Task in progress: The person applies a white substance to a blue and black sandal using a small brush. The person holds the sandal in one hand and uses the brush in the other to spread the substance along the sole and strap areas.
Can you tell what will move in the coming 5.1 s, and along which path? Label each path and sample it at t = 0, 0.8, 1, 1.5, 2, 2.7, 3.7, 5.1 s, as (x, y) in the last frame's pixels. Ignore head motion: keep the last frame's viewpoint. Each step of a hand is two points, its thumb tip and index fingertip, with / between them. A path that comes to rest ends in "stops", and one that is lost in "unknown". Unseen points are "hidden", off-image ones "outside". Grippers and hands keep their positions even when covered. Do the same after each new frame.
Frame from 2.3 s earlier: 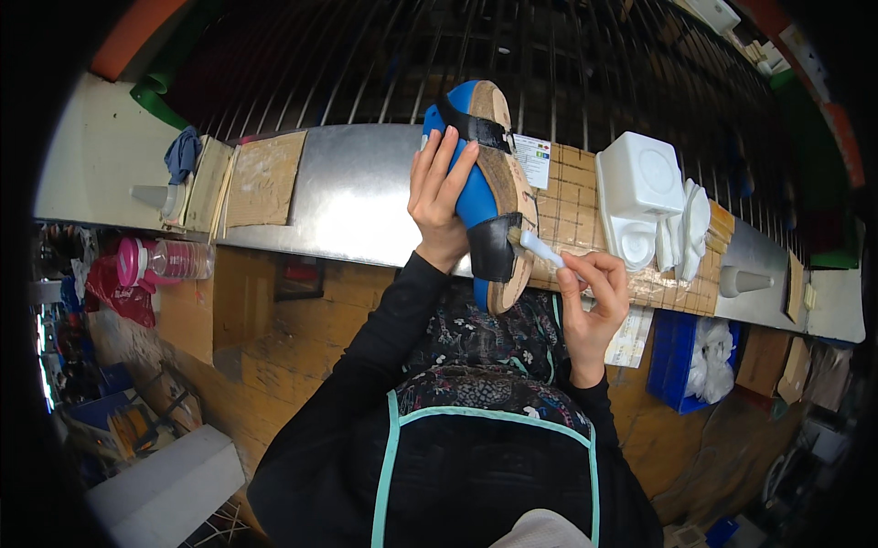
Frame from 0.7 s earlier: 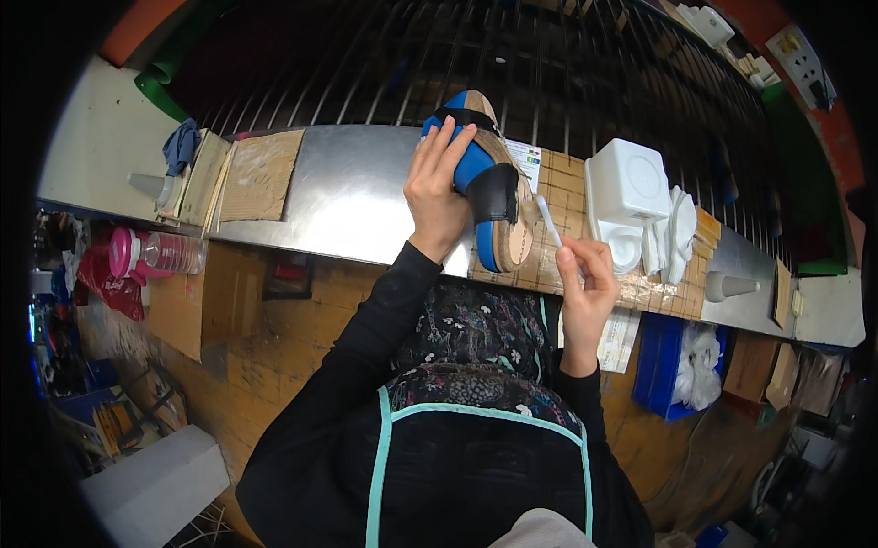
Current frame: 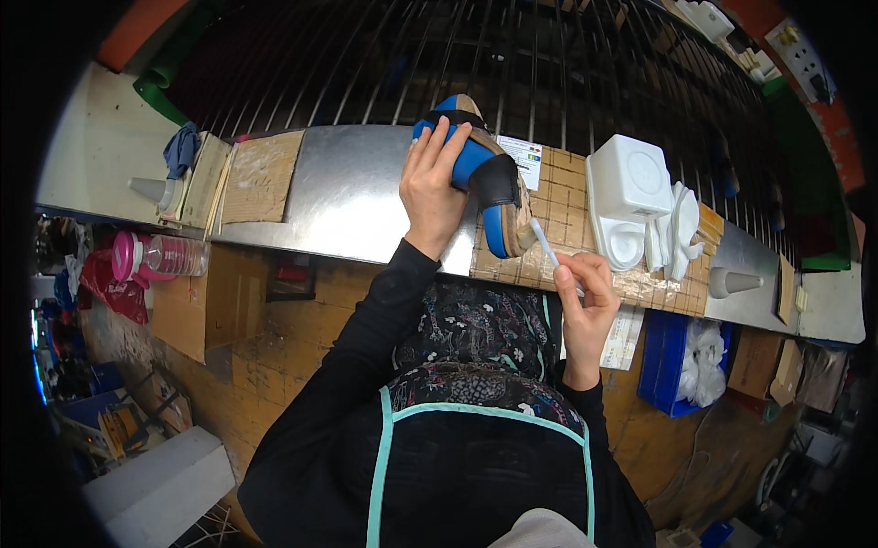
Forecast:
black-strapped sandal on blue last: (484, 173) (483, 166) (485, 164) (487, 162) (489, 162) (490, 153) (501, 152) (514, 162)
small white brush: (547, 248) (555, 240) (556, 241) (566, 232) (569, 231) (569, 236) (568, 214) (580, 170)
left hand: (462, 169)/(469, 125) (466, 162)/(471, 121) (467, 161)/(472, 119) (464, 156)/(476, 116) (459, 154)/(480, 114) (460, 148)/(481, 106) (489, 148)/(482, 107) (484, 215)/(497, 151)
right hand: (557, 269)/(556, 256) (561, 256)/(565, 244) (561, 257)/(566, 244) (571, 254)/(580, 241) (576, 254)/(587, 241) (574, 254)/(581, 242) (574, 233)/(583, 217) (586, 187)/(595, 168)

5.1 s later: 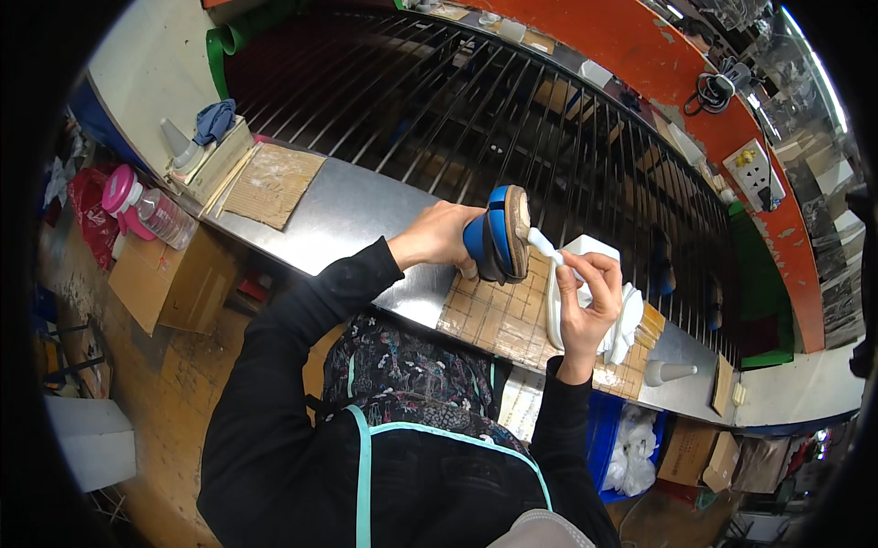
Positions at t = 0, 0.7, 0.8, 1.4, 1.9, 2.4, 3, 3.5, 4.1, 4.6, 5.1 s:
black-strapped sandal on blue last: (499, 240) (493, 265) (492, 269) (481, 304) (480, 322) (479, 328) (477, 342) (443, 303) (413, 268) (422, 276) (462, 298)
small white brush: (553, 253) (547, 263) (544, 265) (531, 291) (536, 284) (531, 299) (520, 287) (580, 349) (586, 341) (583, 342) (585, 364)
left hand: (464, 277)/(487, 228) (461, 314)/(480, 275) (460, 322)/(480, 283) (454, 356)/(477, 322) (452, 370)/(474, 341) (449, 375)/(472, 343) (446, 382)/(483, 352) (432, 292)/(460, 258) (391, 241)/(457, 246) (385, 226)/(452, 253) (441, 250)/(475, 274)
right hand: (555, 267)/(565, 253) (548, 273)/(554, 261) (546, 276)/(552, 263) (532, 299)/(538, 286) (539, 295)/(544, 284) (535, 306)/(538, 295) (526, 298)/(531, 287) (582, 361)/(586, 358) (592, 352)/(594, 351) (592, 353)/(595, 352) (587, 370)/(578, 371)

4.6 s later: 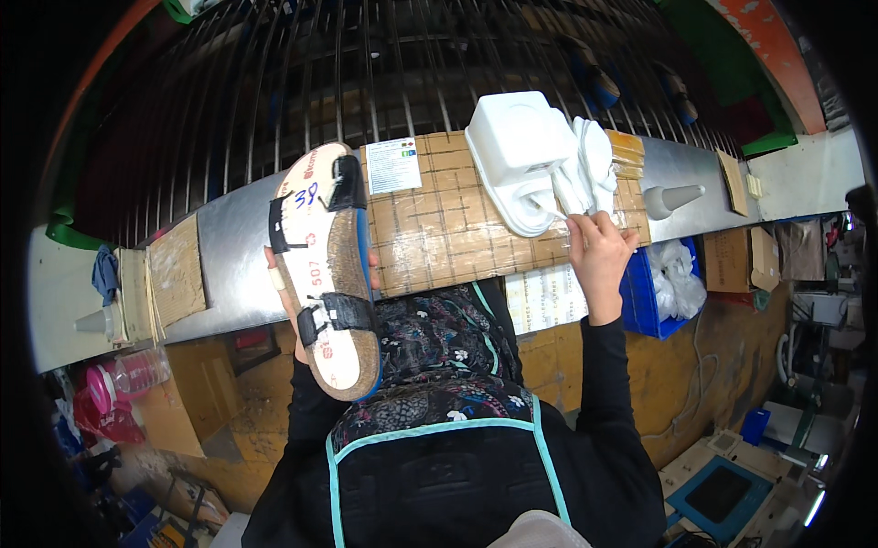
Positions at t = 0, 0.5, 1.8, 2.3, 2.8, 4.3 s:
black-strapped sandal on blue last: (327, 267) (382, 259) (407, 254) (410, 253) (415, 255) (422, 257)
small white brush: (556, 214) (572, 233) (442, 196) (458, 193) (472, 204) (478, 210)
left hand: (257, 253)/(343, 219) (320, 235)/(384, 219) (411, 297)/(392, 235) (423, 301)/(389, 232) (431, 299)/(394, 230) (429, 296)/(398, 232)
right hand: (572, 221)/(576, 218) (578, 240)/(569, 244) (464, 213)/(463, 196) (470, 209)/(470, 193) (480, 215)/(481, 199) (488, 213)/(488, 197)

